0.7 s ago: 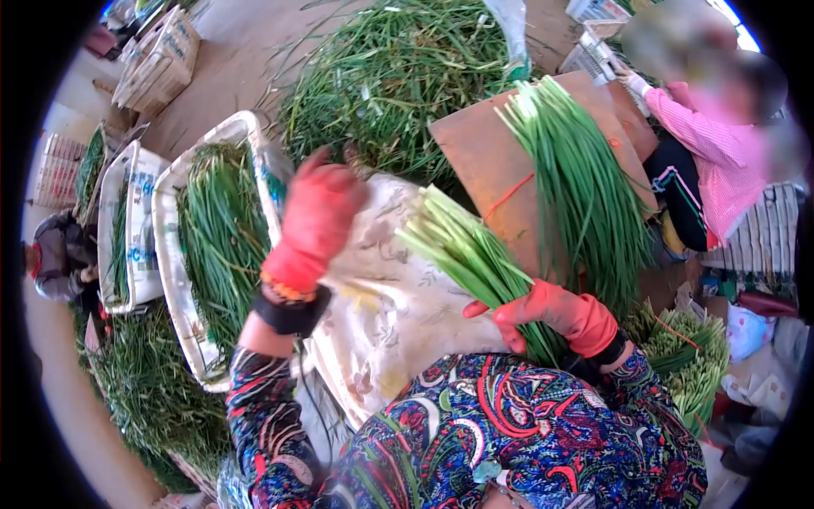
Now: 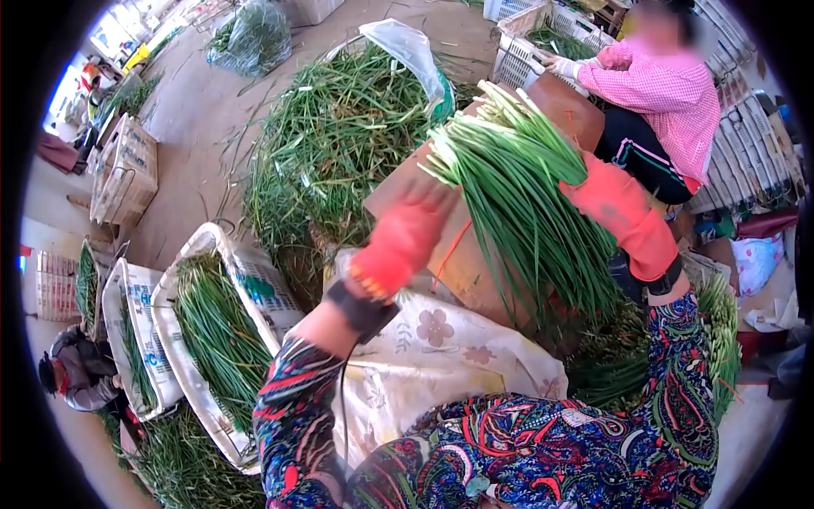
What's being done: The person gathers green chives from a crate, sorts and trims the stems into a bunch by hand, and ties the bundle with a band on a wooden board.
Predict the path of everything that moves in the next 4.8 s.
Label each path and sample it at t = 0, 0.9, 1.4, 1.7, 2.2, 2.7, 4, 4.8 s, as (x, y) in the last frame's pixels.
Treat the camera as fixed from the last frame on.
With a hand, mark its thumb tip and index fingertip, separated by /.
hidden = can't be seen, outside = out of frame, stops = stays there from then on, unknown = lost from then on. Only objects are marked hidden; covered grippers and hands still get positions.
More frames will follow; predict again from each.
bunch of green chives: (547, 159) (527, 169) (537, 172) (537, 178) (536, 179) (532, 174) (526, 202) (534, 200)
orange-red tie band: (452, 251) (452, 251) (452, 251) (452, 251) (452, 251) (452, 251) (452, 251) (545, 142)
left hand: (434, 226)/(455, 186) (481, 194)/(493, 179) (472, 129)/(483, 126) (449, 130)/(458, 129) (471, 130)/(459, 129) (355, 124)/(366, 83) (494, 191)/(520, 153) (505, 176)/(515, 160)
right hand: (563, 183)/(569, 154) (498, 193)/(533, 138) (502, 200)/(539, 141) (509, 208)/(543, 150) (505, 209)/(539, 155) (507, 211)/(540, 155) (544, 143)/(545, 152) (549, 130)/(557, 145)

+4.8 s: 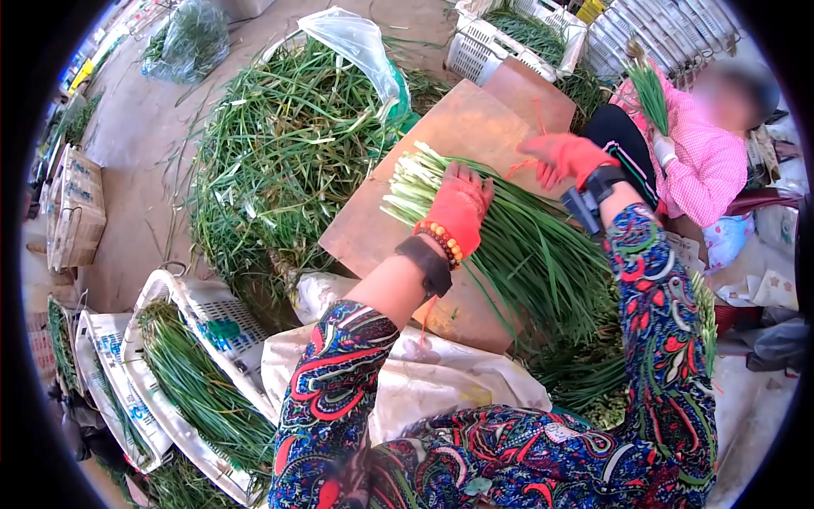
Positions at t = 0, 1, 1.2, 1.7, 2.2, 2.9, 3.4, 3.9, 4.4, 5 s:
orange-red tie band: (521, 165) (496, 188) (448, 296) (440, 288) (453, 299) (493, 195) (490, 188) (493, 189) stops
left hand: (474, 202)/(484, 181) (472, 209)/(478, 182) (456, 233)/(475, 199) (414, 314)/(425, 308) (429, 198)/(438, 193) (413, 282)/(412, 276) (477, 197)/(469, 193) (481, 198)/(472, 191) (478, 201)/(469, 195) (478, 205)/(469, 200)
right hand: (523, 141)/(530, 155) (485, 190)/(481, 184) (486, 198)/(482, 193) (484, 196)/(480, 192) (484, 198)/(480, 193) (485, 198)/(480, 193) (487, 189)/(479, 183) (485, 202)/(477, 186) (483, 200)/(475, 185) (494, 192)/(481, 188)

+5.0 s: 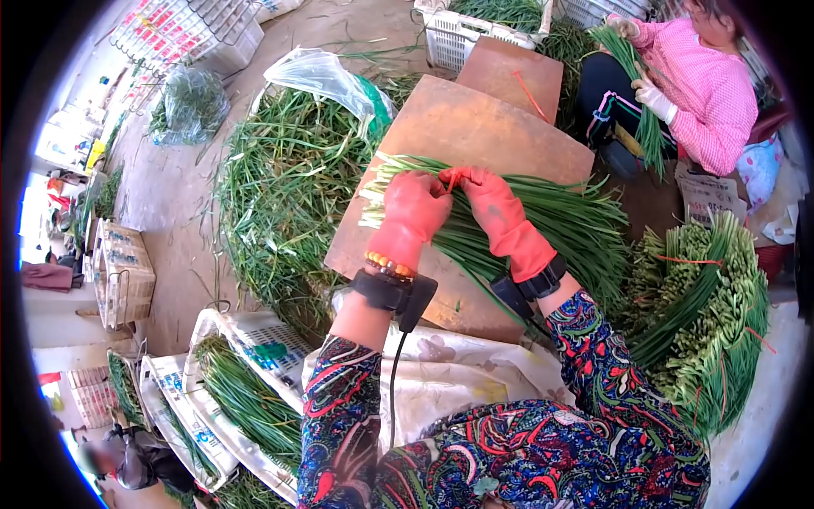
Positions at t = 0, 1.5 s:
bunch of green chives: (486, 214) (492, 244)
orange-red tie band: (450, 182) (440, 249)
left hand: (445, 197)/(436, 194) (472, 206)/(480, 168)
right hand: (458, 179)/(444, 179) (431, 275)/(419, 276)

